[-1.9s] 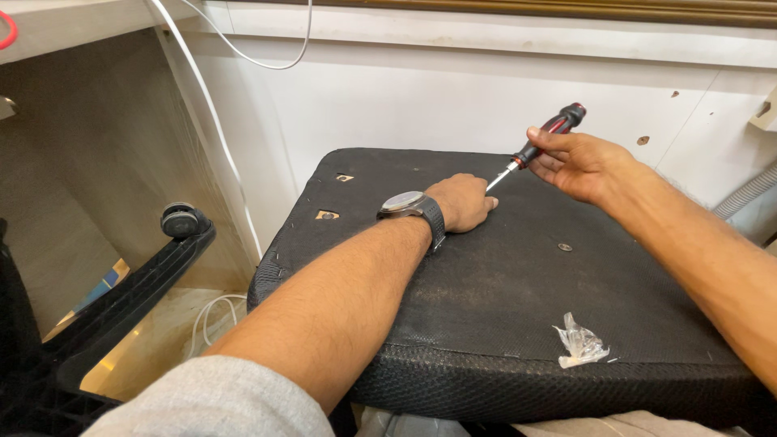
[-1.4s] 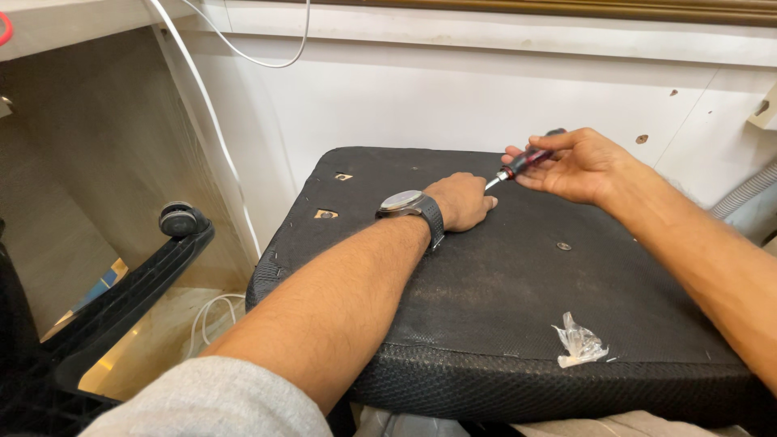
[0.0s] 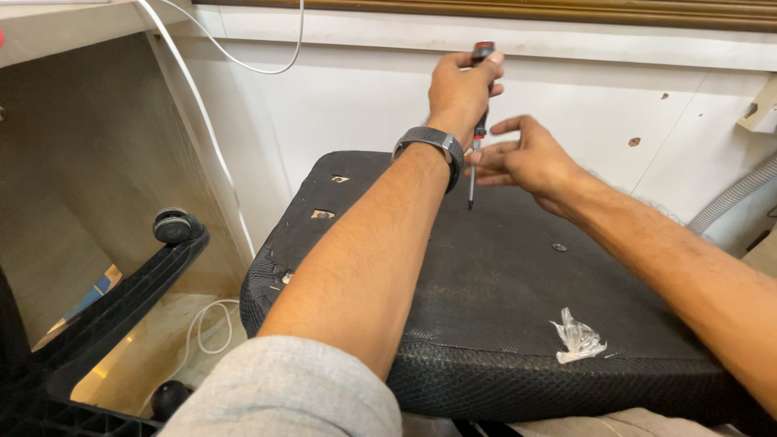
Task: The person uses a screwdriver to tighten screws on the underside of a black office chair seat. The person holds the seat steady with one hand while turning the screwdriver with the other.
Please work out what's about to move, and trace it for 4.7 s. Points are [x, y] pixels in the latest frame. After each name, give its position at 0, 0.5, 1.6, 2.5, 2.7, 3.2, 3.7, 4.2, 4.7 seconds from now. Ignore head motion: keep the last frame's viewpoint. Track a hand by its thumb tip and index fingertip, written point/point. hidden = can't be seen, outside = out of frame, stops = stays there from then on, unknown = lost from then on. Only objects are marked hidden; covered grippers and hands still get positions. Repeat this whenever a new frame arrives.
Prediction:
red and black screwdriver: [478, 125] [467, 144] [469, 143] [465, 141] [463, 145] [463, 146] [469, 143] stops
left hand: [501, 56]/[481, 58] [468, 98]/[451, 97] [461, 116]/[468, 114] [472, 112]/[451, 120] [466, 95]/[462, 104] [468, 115]/[462, 119] [477, 108]/[464, 118] [478, 113]/[465, 125] [481, 115]/[459, 127]
right hand: [479, 152]/[490, 133] [482, 176]/[488, 170] [485, 181]/[477, 193] [467, 199]/[479, 182] [465, 202]/[480, 184] stops

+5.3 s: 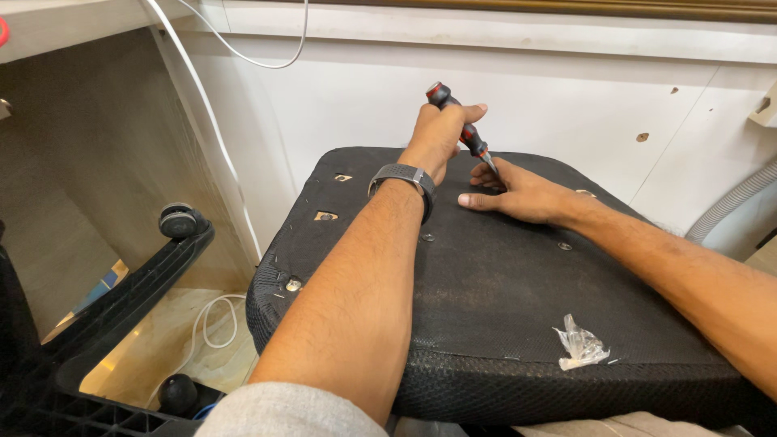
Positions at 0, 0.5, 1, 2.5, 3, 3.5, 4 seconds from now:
left hand: [478, 111]/[470, 124] [474, 107]/[468, 122] [488, 110]/[463, 118] [480, 116]/[450, 114] [481, 112]/[458, 112] [483, 121]/[459, 112] [485, 113]/[457, 121]

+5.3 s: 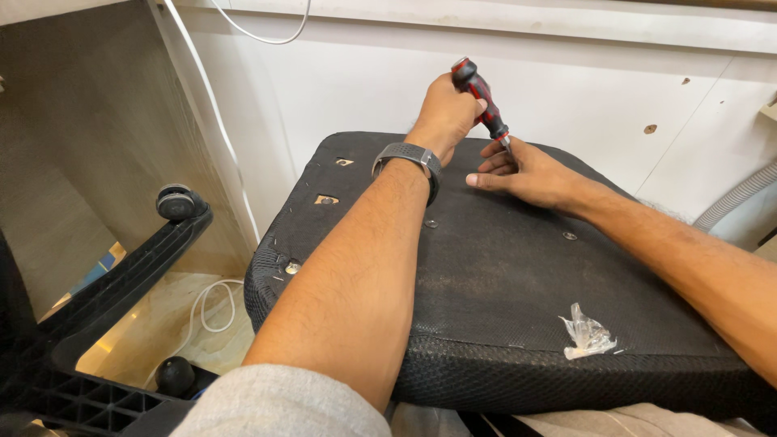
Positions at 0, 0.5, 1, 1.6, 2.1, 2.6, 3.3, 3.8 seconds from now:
left hand: [487, 95]/[489, 91] [489, 92]/[476, 73] [479, 104]/[480, 94] [479, 98]/[474, 99] [494, 105]/[491, 90] [489, 101]/[486, 97] [485, 106]/[470, 105] [482, 113]/[483, 99]

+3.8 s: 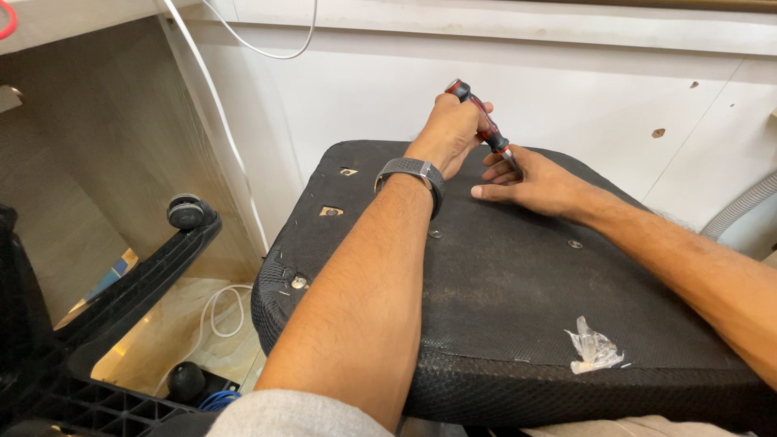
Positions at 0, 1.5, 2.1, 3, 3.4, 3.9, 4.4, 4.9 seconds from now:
left hand: [485, 119]/[487, 105] [471, 94]/[469, 100] [481, 97]/[468, 100] [488, 97]/[484, 95] [497, 104]/[493, 105] [494, 101]/[478, 114] [498, 106]/[479, 111] [505, 104]/[477, 100]
right hand: [477, 192]/[491, 165] [494, 166]/[495, 169] [477, 182]/[483, 164] [482, 176]/[481, 168] [472, 187]/[487, 158] [471, 194]/[485, 163] [472, 192]/[486, 165] [473, 188]/[489, 160]

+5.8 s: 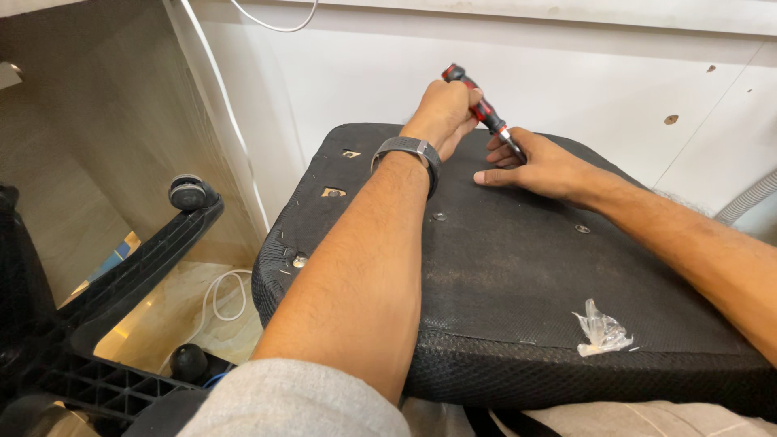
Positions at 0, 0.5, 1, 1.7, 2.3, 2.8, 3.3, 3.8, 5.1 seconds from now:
red and black screwdriver: [487, 115] [487, 114] [490, 119] [497, 116] [488, 111] [480, 117] [476, 117] stops
left hand: [483, 82]/[481, 88] [491, 78]/[484, 82] [494, 76]/[487, 85] [493, 93]/[495, 88] [494, 79]/[487, 69] [487, 82]/[479, 79] [480, 77]/[475, 70] [486, 76]/[476, 72] [476, 78]/[465, 70]
right hand: [479, 180]/[495, 150] [480, 178]/[495, 151] [481, 179]/[492, 157] [497, 161]/[506, 143] [503, 141]/[501, 150] [496, 167]/[508, 151] [494, 157]/[492, 153] [497, 169]/[505, 154] [494, 165]/[492, 156]

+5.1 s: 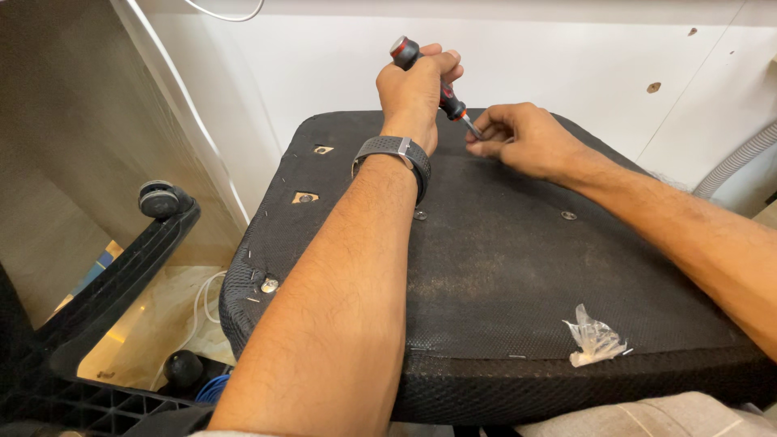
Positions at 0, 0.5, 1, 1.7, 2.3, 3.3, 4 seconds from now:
red and black screwdriver: [449, 103] [451, 104] [451, 106] [443, 103] [450, 98] [466, 95] [456, 98]
left hand: [451, 59]/[439, 51] [450, 59]/[438, 51] [451, 60]/[439, 50] [443, 58]/[433, 48] [446, 58]/[439, 51] [469, 55]/[448, 55] [464, 53]/[448, 72]
right hand: [476, 152]/[474, 142] [478, 149]/[476, 136] [475, 149]/[473, 137] [473, 165]/[475, 139] [471, 160]/[473, 145] [454, 166]/[463, 137] [453, 176]/[463, 132]

